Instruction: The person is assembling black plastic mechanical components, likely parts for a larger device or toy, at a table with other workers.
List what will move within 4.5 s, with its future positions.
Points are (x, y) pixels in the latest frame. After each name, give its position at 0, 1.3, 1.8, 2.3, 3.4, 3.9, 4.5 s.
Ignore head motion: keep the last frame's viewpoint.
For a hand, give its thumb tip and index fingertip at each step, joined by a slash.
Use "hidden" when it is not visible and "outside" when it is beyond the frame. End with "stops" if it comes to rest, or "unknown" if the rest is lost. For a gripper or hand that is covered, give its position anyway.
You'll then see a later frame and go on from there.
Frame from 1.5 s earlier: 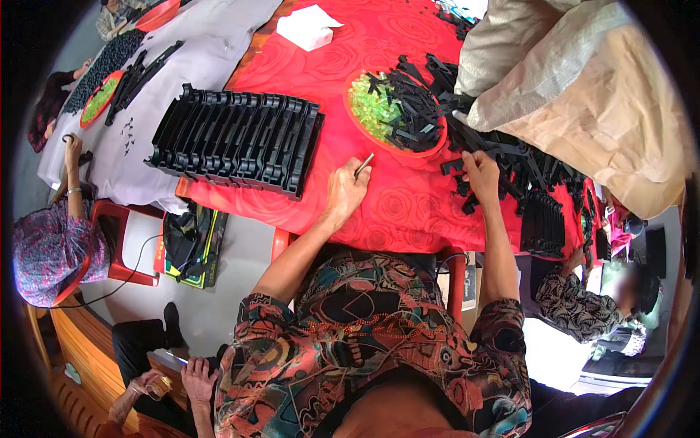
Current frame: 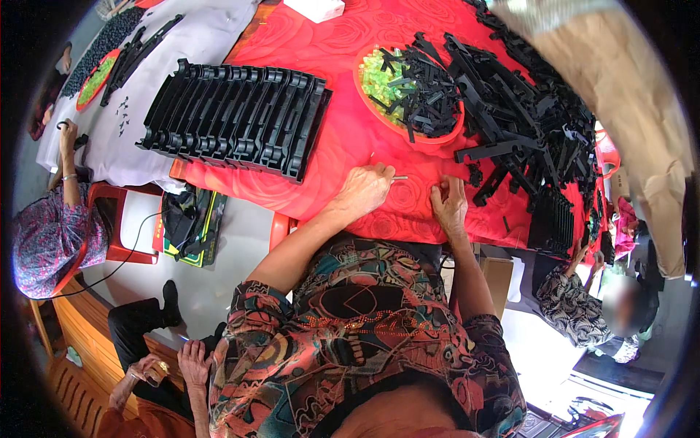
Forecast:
small metal rod tool: (399, 177) (391, 198) (388, 207) (389, 203) (415, 200) hidden hidden
left hand: (389, 181)/(383, 177) (377, 200)/(376, 197) (379, 211)/(374, 209) (382, 205)/(378, 202) (400, 210)/(401, 204) (397, 212)/(395, 212) (398, 216)/(396, 216)
right hand: (437, 188)/(445, 177) (452, 140)/(452, 133) (480, 125)/(481, 129) (472, 100)/(469, 96) (438, 185)/(428, 187) (422, 197)/(405, 194) (427, 199)/(407, 198)

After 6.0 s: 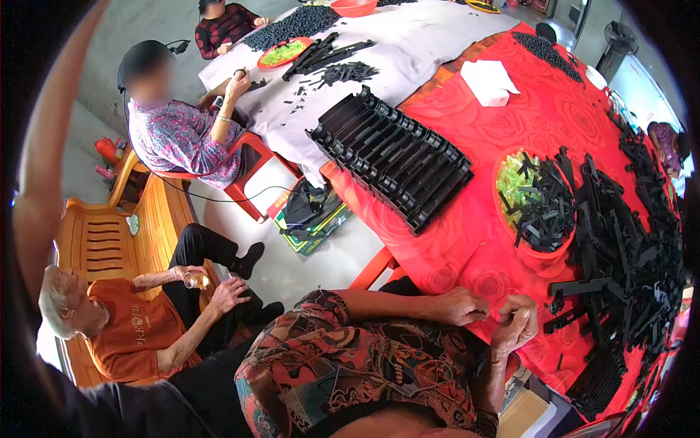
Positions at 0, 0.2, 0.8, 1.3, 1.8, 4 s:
small metal rod tool: (505, 318) (506, 311) (508, 292) (509, 279) hidden (507, 273)
left hand: (481, 320)/(482, 315) (480, 319)/(482, 315) (474, 314)/(477, 309) (478, 293)/(479, 291) (472, 287)/(472, 285) (449, 217)/(449, 209)
right hand: (528, 310)/(511, 300) (524, 305)/(508, 297) (502, 295)/(490, 291) (501, 268)/(508, 269) (504, 238)/(516, 235) (501, 268)/(503, 271)

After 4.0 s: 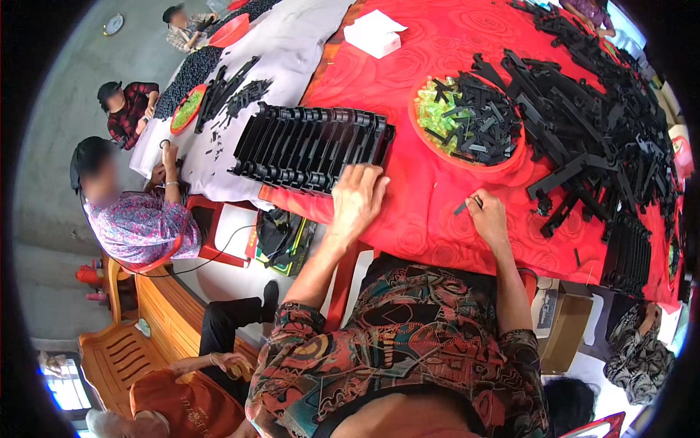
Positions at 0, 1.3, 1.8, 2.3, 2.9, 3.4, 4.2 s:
small metal rod tool: (478, 201) (470, 199) (468, 197) (475, 199) hidden hidden (493, 211)
long black plastic bracket: (563, 173) (563, 173) (563, 173) (563, 173) (564, 172) (553, 165) (445, 210)
left hand: (386, 180)/(381, 172) (370, 118)/(369, 114) (375, 109)/(374, 91) (448, 216)/(451, 211) (445, 218)/(447, 215) (447, 227)/(449, 223) (420, 225)/(427, 236)
right hand: (469, 200)/(473, 202) (461, 200)/(468, 199) (462, 197)/(469, 197) (469, 198)/(479, 197) (555, 172)/(574, 184) (548, 165)/(568, 177) (473, 212)/(477, 207)

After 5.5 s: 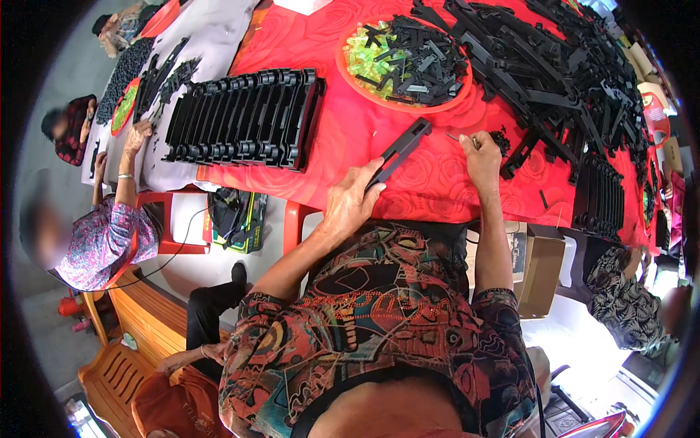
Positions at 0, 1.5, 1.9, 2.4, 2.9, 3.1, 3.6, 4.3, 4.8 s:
small metal rod tool: (476, 142) (448, 72) (463, 62) (465, 143) (457, 149) (460, 150) (488, 132) (452, 96) (418, 68)
long black plastic bracket: (396, 155) (410, 151) (408, 147) (402, 147) (407, 150) (414, 157) (400, 171) stops
small flat black strip: hidden hidden (436, 51) (442, 139) (446, 145) (446, 147) stops
left hand: (383, 188)/(378, 161) (390, 187)/(401, 163) (391, 177)/(394, 157) (390, 175)/(386, 154) (383, 163)/(385, 157) (381, 161)/(398, 165) (389, 183)/(395, 184) (396, 187)/(399, 188) (394, 191)/(398, 192)
right hand: (461, 137)/(470, 144) (439, 75)/(450, 72) (450, 59)/(457, 59) (454, 138)/(455, 140) (445, 146)/(448, 147) (448, 147)/(451, 146) (473, 123)/(474, 120) (377, 72)/(379, 68) (407, 74)/(412, 69)

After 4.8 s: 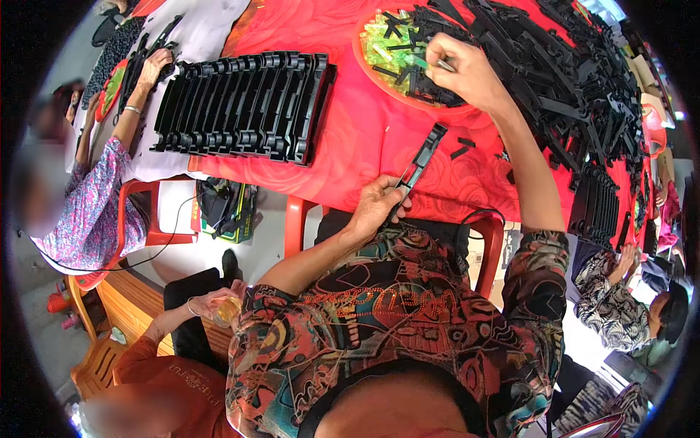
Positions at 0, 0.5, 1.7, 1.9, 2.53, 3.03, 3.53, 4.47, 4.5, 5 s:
small metal rod tool: (446, 66) (445, 171) hidden hidden hidden (467, 158) (473, 166) (458, 176) (458, 176) (464, 175)
long black plastic bracket: (417, 169) (421, 167) (415, 172) (417, 171) (415, 170) (414, 169) (415, 168) (427, 149) stops
small flat black strip: (459, 152) (459, 152) (459, 152) (459, 152) (459, 152) (455, 151) (460, 157) (449, 167) (449, 167) (443, 173)
small translucent green piece: (421, 62) (422, 172) hidden hidden hidden hidden hidden hidden hidden hidden
left hand: (404, 188)/(407, 189) (407, 191)/(410, 181) (404, 193)/(404, 189) (404, 194)/(405, 190) (403, 192)/(404, 190) (400, 189)/(401, 188) (404, 192)/(401, 185) (428, 171)/(425, 168) (430, 173)/(429, 175) (431, 175)/(431, 185)
right hand: (434, 70)/(439, 65) (434, 171)/(436, 160) (413, 190)/(417, 178) (413, 192)/(417, 177) (406, 198)/(410, 189) (461, 156)/(464, 149) (459, 165)/(460, 162) (440, 169)/(440, 166) (440, 171)/(440, 168) (448, 177)/(449, 166)

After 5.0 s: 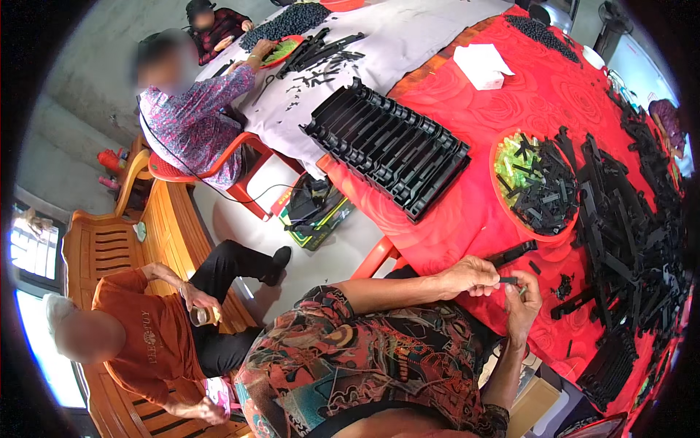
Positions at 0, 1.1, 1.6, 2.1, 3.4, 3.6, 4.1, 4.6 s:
small metal rod tool: (522, 290) (531, 284) (514, 269) (507, 274) (538, 289) (523, 286) (508, 274) (504, 272)
long black plastic bracket: (502, 258) (494, 256) (489, 262) (479, 270) (492, 264) (491, 267) (487, 273) (484, 272)
small flat black strip: (507, 280) (510, 273) (494, 264) (485, 273) (513, 273) (501, 275) hidden hidden
left hand: (498, 278)/(494, 287) (459, 273)/(457, 264) (457, 275)/(448, 271) (444, 288)/(443, 280) (464, 287)/(473, 276) stops
right hand: (508, 287)/(514, 278) (520, 275)/(520, 279) (500, 263)/(505, 264) (495, 267)/(499, 269) (523, 274)/(525, 277) (508, 275)/(511, 277) (493, 270)/(496, 272) (489, 269)/(493, 271)

